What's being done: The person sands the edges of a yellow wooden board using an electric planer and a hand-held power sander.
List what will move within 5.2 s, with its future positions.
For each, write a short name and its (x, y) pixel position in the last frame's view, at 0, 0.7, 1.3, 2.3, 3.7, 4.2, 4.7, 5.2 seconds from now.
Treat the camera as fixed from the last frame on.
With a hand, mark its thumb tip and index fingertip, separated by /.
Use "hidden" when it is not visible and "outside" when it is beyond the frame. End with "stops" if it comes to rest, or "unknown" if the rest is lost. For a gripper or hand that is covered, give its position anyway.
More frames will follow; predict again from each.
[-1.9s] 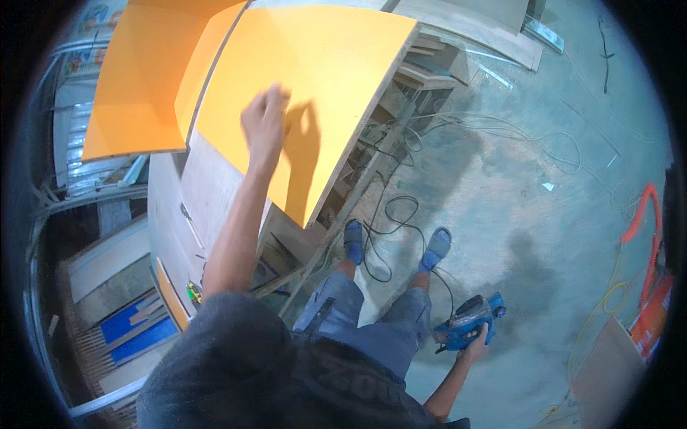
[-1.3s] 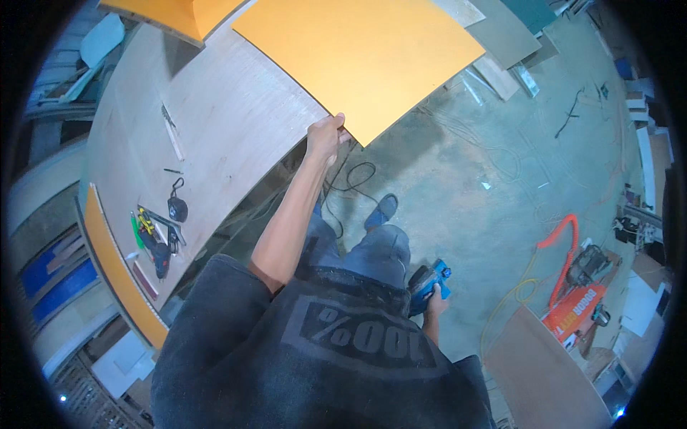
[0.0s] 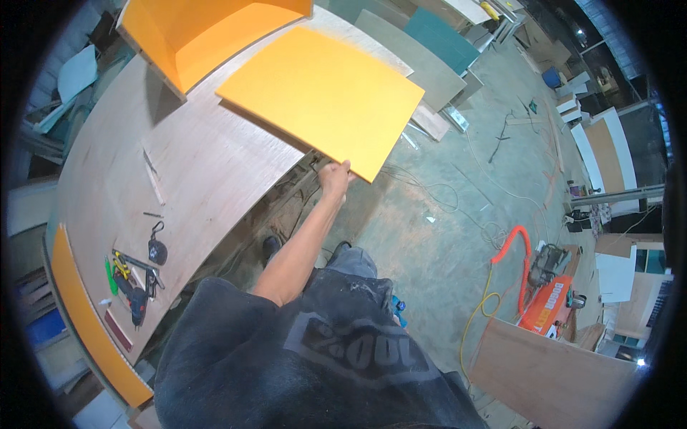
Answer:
flat yellow wooden board: (327, 97) (350, 103) (347, 102) (314, 119) (313, 121) (315, 133) (316, 136) (319, 128)
blue electric planer: (398, 310) (408, 303) (410, 288) (417, 298) (366, 248) (324, 236) (325, 235) (328, 231)
left hand: (348, 161)/(349, 165) (340, 131)/(324, 134) (302, 164)/(271, 138) (251, 138)/(223, 135) (351, 109)/(330, 103) (383, 90)/(371, 73) stops
right hand: (394, 308)/(393, 313) (405, 301)/(405, 306) (408, 295)/(408, 299) (415, 305)/(416, 307) (396, 260)/(384, 259) (348, 261)/(336, 261) (348, 260)/(338, 261) (350, 255)/(344, 256)

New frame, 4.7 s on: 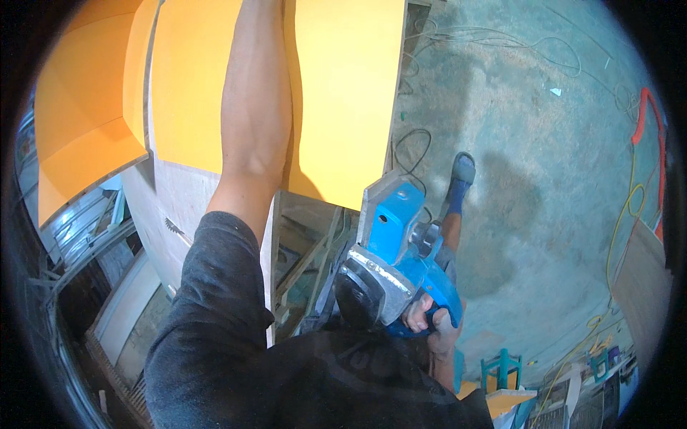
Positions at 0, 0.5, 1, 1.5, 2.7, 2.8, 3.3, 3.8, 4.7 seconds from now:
flat yellow wooden board: (290, 80) (284, 64) (265, 56) (261, 67) (238, 175) (237, 167) (237, 150) outside (242, 119)
blue electric planer: (391, 263) (394, 254) (399, 251) (399, 254) (414, 215) (418, 196) (498, 54) (539, 164) (491, 265)
left hand: outside outside outside outside (316, 41)/(266, 35) (317, 37)/(267, 31) (333, 4)/(282, 1) unknown
right hand: (435, 314)/(423, 305) (439, 300)/(430, 297) (449, 299)/(433, 296) (452, 298)/(435, 293) (515, 254)/(468, 259) (524, 237)/(477, 244) (608, 91)/(573, 93) (567, 161)/(555, 177) (491, 280)/(497, 279)

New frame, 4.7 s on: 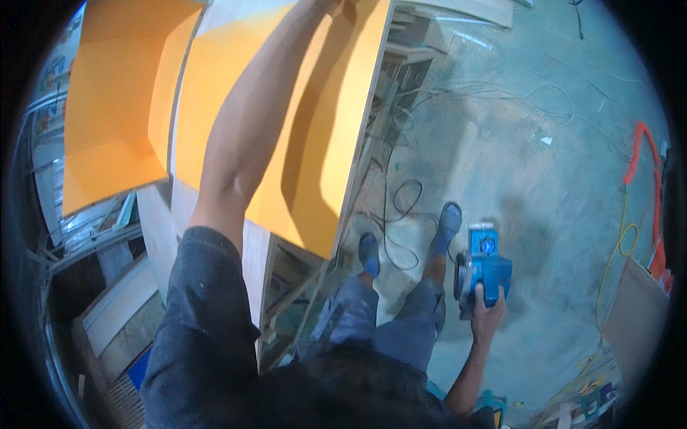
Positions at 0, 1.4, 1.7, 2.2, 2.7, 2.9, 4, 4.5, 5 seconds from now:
flat yellow wooden board: (277, 118) (288, 111) (291, 103) (292, 79) (289, 59) (291, 50) (295, 86) (294, 98) (284, 92)
blue electric planer: (481, 270) (377, 247) (387, 222) (398, 166) (418, 102) (429, 69) (474, 168) (480, 308) (423, 272)
right hand: (482, 284)/(489, 285) (440, 278)/(405, 284) (452, 247)/(417, 256) (477, 176)/(438, 191) (497, 98)/(463, 114) (502, 59)/(473, 75) (508, 182)/(499, 196) (485, 312)/(490, 314) (456, 315)/(444, 309)

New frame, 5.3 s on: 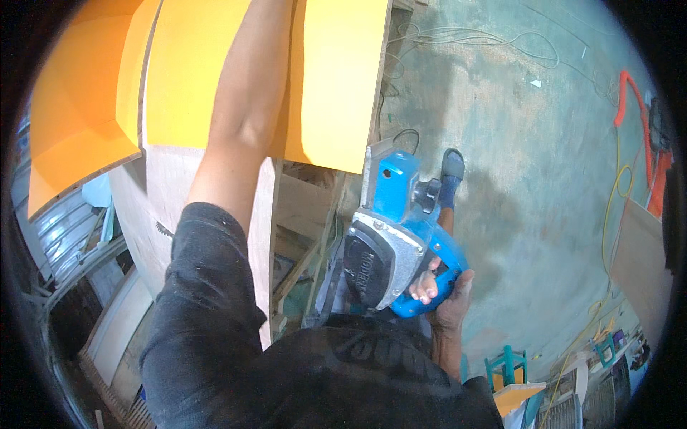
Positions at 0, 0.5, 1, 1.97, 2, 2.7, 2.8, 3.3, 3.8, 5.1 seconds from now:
flat yellow wooden board: (266, 54) (270, 53) (269, 38) (270, 2) (269, 1) outside outside (277, 3) (250, 32) (235, 78)
blue electric planer: (399, 238) (403, 192) (414, 130) (439, 4) (438, 0) outside outside (528, 207) (515, 246) (469, 280)
left hand: outside outside outside outside outside outside outside outside outside (320, 93)/(318, 52)
right hand: (477, 273)/(431, 266) (482, 213)/(443, 222) (500, 144)/(464, 157) (520, 3)/(491, 11) outside/(491, 7) outside outside (558, 211)/(550, 213) (530, 242)/(525, 248) (488, 275)/(480, 283)

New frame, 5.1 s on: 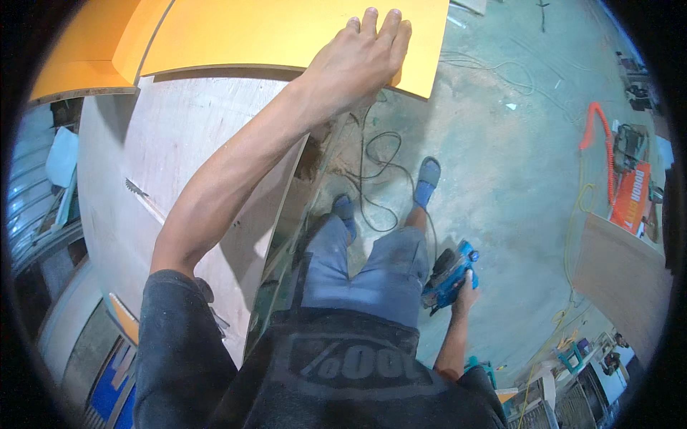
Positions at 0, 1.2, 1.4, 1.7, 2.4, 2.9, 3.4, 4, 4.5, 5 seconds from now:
flat yellow wooden board: (295, 21) (335, 1) (327, 9) (335, 5) (322, 18) (310, 43) (293, 71) (280, 75) (273, 10) (273, 10)
blue electric planer: (451, 277) (448, 169) (433, 126) (436, 114) (440, 104) (441, 97) (454, 83) (493, 130) (516, 271) (454, 195)
left hand: (372, 58)/(394, 21) outside outside outside outside outside outside outside (395, 82)/(385, 100) (326, 269)/(322, 272)
right hand: (470, 270)/(462, 279) (521, 184)/(493, 181) (513, 137)/(484, 139) (517, 123)/(489, 130) (520, 118)/(494, 123) (522, 115)/(500, 117) (531, 103)/(510, 105) (541, 137)/(529, 139) (534, 258)/(532, 259) (473, 231)/(483, 212)

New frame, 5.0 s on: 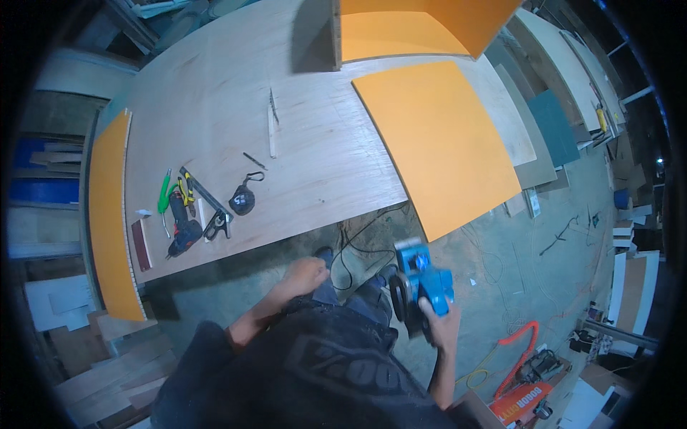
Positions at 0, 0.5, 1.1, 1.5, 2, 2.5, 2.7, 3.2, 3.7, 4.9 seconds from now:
flat yellow wooden board: (445, 145) (445, 145) (445, 145) (445, 145) (445, 145) (445, 145) (445, 145) (462, 160) (513, 182) (593, 129)
blue electric planer: (421, 287) (303, 189) (292, 178) (290, 179) (262, 184) (285, 183) (311, 190) stops
left hand: (328, 272)/(320, 272) (257, 290)/(253, 291) (245, 294)/(241, 296) (249, 293)/(245, 294) (248, 291)/(245, 293) (277, 296)/(271, 296) (344, 257)/(337, 264) (404, 193)/(389, 206) (463, 232)/(453, 236) (580, 136)/(570, 141)
right hand: (423, 301)/(428, 301) (307, 180)/(319, 173) (292, 164)/(305, 161) (289, 170)/(302, 166) (269, 179)/(277, 171) (285, 196)/(303, 174) (395, 225)/(395, 225) (499, 215)/(488, 216) (527, 225)/(522, 213) (601, 160)/(597, 157)

